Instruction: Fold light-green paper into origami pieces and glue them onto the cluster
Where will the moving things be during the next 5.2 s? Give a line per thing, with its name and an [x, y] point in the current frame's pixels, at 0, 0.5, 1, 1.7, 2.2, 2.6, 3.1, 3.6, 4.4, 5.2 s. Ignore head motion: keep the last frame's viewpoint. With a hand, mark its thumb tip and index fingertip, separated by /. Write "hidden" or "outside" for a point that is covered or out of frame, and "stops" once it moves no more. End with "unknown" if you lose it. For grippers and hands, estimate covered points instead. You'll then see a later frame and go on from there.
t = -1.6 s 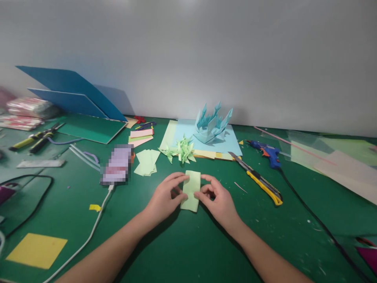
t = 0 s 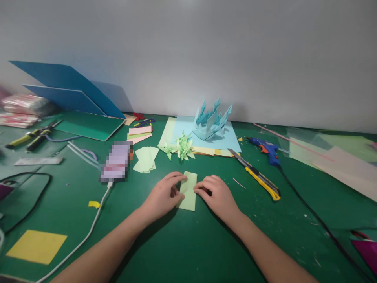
light-green origami paper: [188, 191] [188, 191] [188, 192] [190, 193] [189, 191] [188, 185] [190, 178] [189, 182] stops
left hand: [181, 194]/[189, 181] [181, 195]/[189, 181] [179, 195]/[189, 182] [177, 194]/[192, 182] [177, 193]/[186, 183] [180, 189]/[190, 183] [173, 180]/[180, 184] [185, 191]/[186, 194] [180, 187]/[182, 190] [179, 186]/[182, 190]
right hand: [195, 188]/[194, 193] [199, 181]/[193, 178] [199, 192]/[191, 194] [202, 181]/[197, 170] [201, 183]/[194, 176] [203, 184]/[199, 189] [205, 188]/[200, 192] [198, 189]/[197, 195] [200, 187]/[194, 190] [200, 186]/[194, 188]

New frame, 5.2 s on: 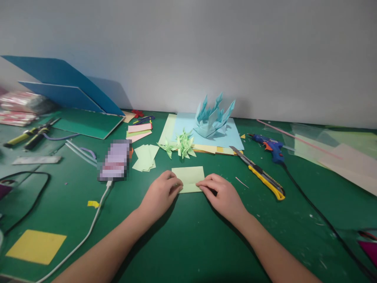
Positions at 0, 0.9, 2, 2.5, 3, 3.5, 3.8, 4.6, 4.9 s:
left hand: [179, 186]/[183, 189] [180, 185]/[184, 192] [177, 185]/[184, 192] [182, 207]/[194, 192] [186, 211]/[196, 194] [188, 210]/[196, 198] [188, 209]/[194, 199] [180, 189]/[176, 195] [182, 188]/[189, 189]
right hand: [201, 185]/[195, 187] [201, 185]/[196, 187] [202, 186]/[196, 190] [201, 186]/[196, 189] [201, 185]/[196, 190] [200, 188]/[194, 191] [199, 190]/[199, 198] [200, 185]/[203, 187] [200, 185]/[197, 165]

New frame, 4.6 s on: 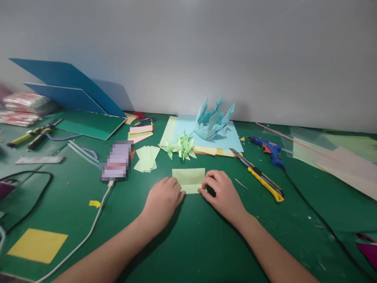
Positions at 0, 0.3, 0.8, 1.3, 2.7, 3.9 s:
light-green origami paper: [189, 180] [191, 180] [193, 184] [195, 191] [194, 192] [191, 191]
left hand: [181, 189]/[176, 196] [183, 189]/[189, 190] [193, 197]/[193, 202] [186, 192]/[189, 196] [186, 195]/[190, 198] [185, 191]/[187, 183]
right hand: [201, 186]/[203, 188] [200, 186]/[197, 166] [203, 182]/[197, 172] [204, 184]/[193, 184] [202, 192]/[193, 191] [198, 190]/[192, 181]

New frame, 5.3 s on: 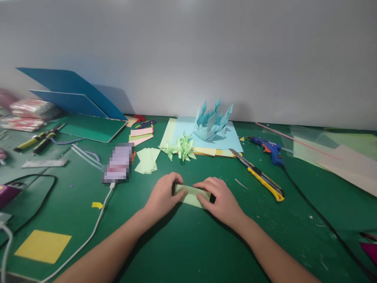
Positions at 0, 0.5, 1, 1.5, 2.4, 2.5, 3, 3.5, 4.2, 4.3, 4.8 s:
light-green origami paper: [192, 196] [183, 204] [182, 210] [183, 209] [188, 192] [189, 191] [190, 188] [187, 190] [199, 195] [201, 198] [196, 195]
left hand: [182, 190]/[182, 186] [188, 180]/[185, 181] [192, 187]/[187, 176] [179, 169]/[183, 171] [194, 197]/[196, 184] [195, 199]/[198, 185] [196, 196]/[196, 190] [193, 189]/[188, 177] [198, 193]/[192, 187] [200, 196]/[192, 192] [192, 194]/[192, 194]
right hand: [198, 193]/[193, 188] [189, 202]/[205, 219] [192, 206]/[184, 203] [190, 213]/[178, 215] [195, 196]/[194, 199] [195, 195]/[196, 201] [198, 191]/[203, 199] [196, 192]/[201, 185] [202, 192]/[199, 185] [203, 191]/[197, 188] [201, 189]/[196, 184]

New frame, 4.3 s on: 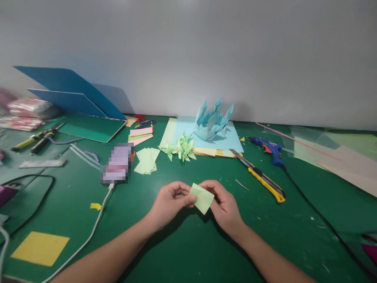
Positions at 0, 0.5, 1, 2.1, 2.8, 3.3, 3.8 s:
light-green origami paper: [201, 199] [197, 196] [199, 200] [198, 199] [195, 194] [193, 193] [195, 188]
left hand: [200, 198]/[192, 193] [193, 196]/[192, 195] [192, 196]/[190, 187] [193, 194]/[192, 195] [191, 191]/[188, 194] [191, 186]/[184, 189] [195, 193]/[186, 183]
right hand: [204, 193]/[198, 189] [202, 191]/[196, 185] [200, 191]/[200, 195] [203, 188]/[202, 193] [201, 188]/[201, 193] [200, 189]/[203, 196] [191, 196]/[194, 198]

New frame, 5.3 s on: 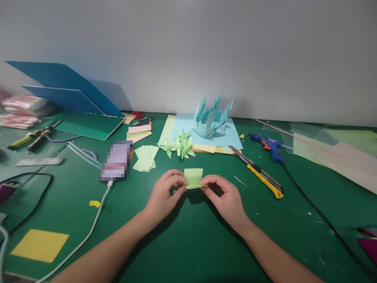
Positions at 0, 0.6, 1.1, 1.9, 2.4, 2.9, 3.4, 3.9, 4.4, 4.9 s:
light-green origami paper: [194, 179] [192, 184] [191, 184] [190, 184] [190, 185] [190, 184] [190, 184] [190, 184] [198, 187] [196, 187]
left hand: [183, 187]/[187, 186] [188, 193]/[190, 194] [188, 190]/[187, 194] [184, 189]/[182, 190] [183, 188]/[185, 193] [184, 191]/[184, 192] [184, 191]/[185, 192] [179, 190]/[187, 191] [186, 190]/[196, 191] [190, 193]/[193, 198]
right hand: [202, 185]/[201, 186] [195, 191]/[194, 197] [197, 190]/[195, 191] [196, 191]/[192, 194] [196, 191]/[191, 195] [195, 194]/[190, 197] [198, 194]/[207, 208] [202, 187]/[204, 196] [204, 189]/[201, 177] [210, 189]/[199, 173]

